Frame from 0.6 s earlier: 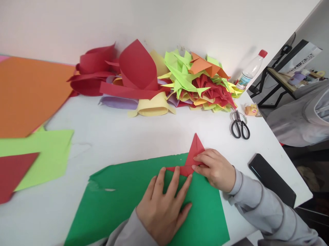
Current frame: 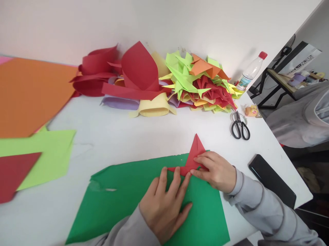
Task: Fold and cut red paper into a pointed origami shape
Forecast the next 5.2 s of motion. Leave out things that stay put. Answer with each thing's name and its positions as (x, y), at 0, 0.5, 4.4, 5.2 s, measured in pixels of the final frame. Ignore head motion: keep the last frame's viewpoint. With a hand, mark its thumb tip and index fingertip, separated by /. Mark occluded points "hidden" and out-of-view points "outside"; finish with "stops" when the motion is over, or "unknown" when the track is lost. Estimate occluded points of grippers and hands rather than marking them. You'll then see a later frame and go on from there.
red origami star: (192, 161) (192, 160) (190, 161) (194, 154)
left hand: (189, 200)/(190, 174) (190, 198)/(190, 174) (183, 186)/(184, 173) (187, 161)/(190, 147)
right hand: (198, 170)/(190, 172) (197, 171)/(190, 172) (192, 165)/(188, 162) (198, 157)/(201, 138)

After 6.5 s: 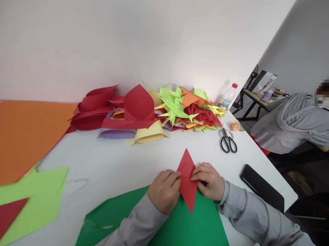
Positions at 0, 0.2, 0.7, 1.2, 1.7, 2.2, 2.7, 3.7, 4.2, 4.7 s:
red origami star: (188, 179) (188, 179) (188, 178) (191, 183) (191, 185) (192, 185) (193, 181) (191, 186) stops
left hand: (177, 182)/(182, 182) (178, 182)/(184, 182) (179, 185)/(185, 183) (181, 189)/(187, 186) (183, 194)/(188, 190) (182, 193)/(185, 195) (181, 187)/(185, 189) (182, 191)/(188, 187) (181, 196)/(188, 194) (181, 194)/(185, 194)
right hand: (199, 181)/(190, 183) (196, 185)/(188, 180) (196, 179)/(189, 171) (198, 178)/(193, 175) (196, 183)/(190, 179) (200, 183)/(193, 179) (201, 179)/(194, 175) (197, 183)/(190, 178) stops

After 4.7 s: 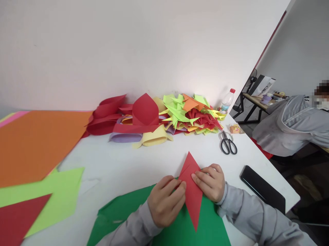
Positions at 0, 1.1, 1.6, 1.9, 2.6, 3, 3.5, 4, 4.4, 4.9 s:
red origami star: (192, 184) (191, 184) (190, 183) (190, 182) (191, 183) (190, 184) (189, 183) (190, 182) (190, 178) (190, 176)
left hand: (183, 191)/(186, 192) (184, 190)/(190, 189) (183, 189)/(189, 186) (181, 189)/(188, 185) (178, 191)/(188, 185) (179, 188)/(188, 184) (181, 190)/(188, 187) (180, 188)/(186, 187) (180, 180)/(183, 181) (179, 181)/(183, 182)

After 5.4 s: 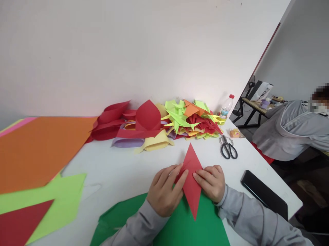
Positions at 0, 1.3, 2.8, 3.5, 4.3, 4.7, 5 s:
red origami star: (191, 176) (190, 187) (192, 183) (190, 178) (166, 168) (193, 164) (189, 180)
left hand: (181, 182)/(188, 172) (183, 191)/(190, 187) (181, 188)/(187, 187) (182, 182)/(185, 171) (171, 173)/(174, 179) (190, 184)/(187, 185) (180, 170)/(190, 174)
right hand: (200, 180)/(194, 175) (197, 185)/(191, 181) (198, 179)/(193, 174) (199, 177)/(192, 171) (196, 176)/(206, 151) (200, 165)/(198, 174) (197, 175)/(194, 177)

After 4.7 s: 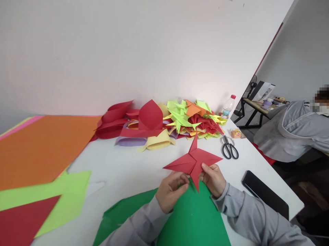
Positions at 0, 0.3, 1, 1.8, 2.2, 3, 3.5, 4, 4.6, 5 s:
red origami star: (194, 163) (190, 179) (190, 183) (190, 185) (191, 182) (197, 161) (193, 173) (187, 167) (190, 170) (193, 162)
left hand: (191, 182)/(188, 184) (182, 169)/(191, 173) (191, 181)/(191, 180) (192, 180)/(191, 182) (187, 172)/(191, 176) (185, 172)/(183, 177) (173, 166)/(189, 169) (184, 175)/(183, 167) (188, 177)/(187, 171) (187, 176)/(187, 174)
right hand: (201, 164)/(199, 173) (198, 174)/(195, 175) (192, 188)/(186, 181) (192, 191)/(185, 184) (194, 186)/(188, 181) (200, 165)/(198, 172) (203, 169)/(197, 162) (203, 168)/(206, 154) (197, 177)/(194, 173) (199, 170)/(197, 167)

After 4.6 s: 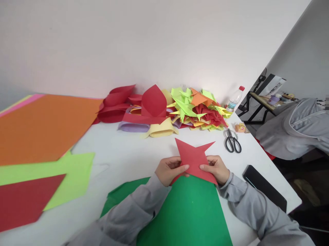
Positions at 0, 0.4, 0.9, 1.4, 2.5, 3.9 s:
red origami star: (193, 161) (196, 153) (195, 153) (192, 155) (195, 164) (173, 147)
left hand: (191, 167)/(190, 161) (190, 166)/(190, 164) (192, 163)/(191, 166) (191, 163)/(189, 169) (192, 162)/(192, 174) (181, 152)/(182, 159)
right hand: (200, 168)/(197, 163) (202, 161)/(200, 158) (201, 164)/(196, 164) (198, 169)/(197, 171) (201, 161)/(197, 167) (230, 144)/(234, 136)

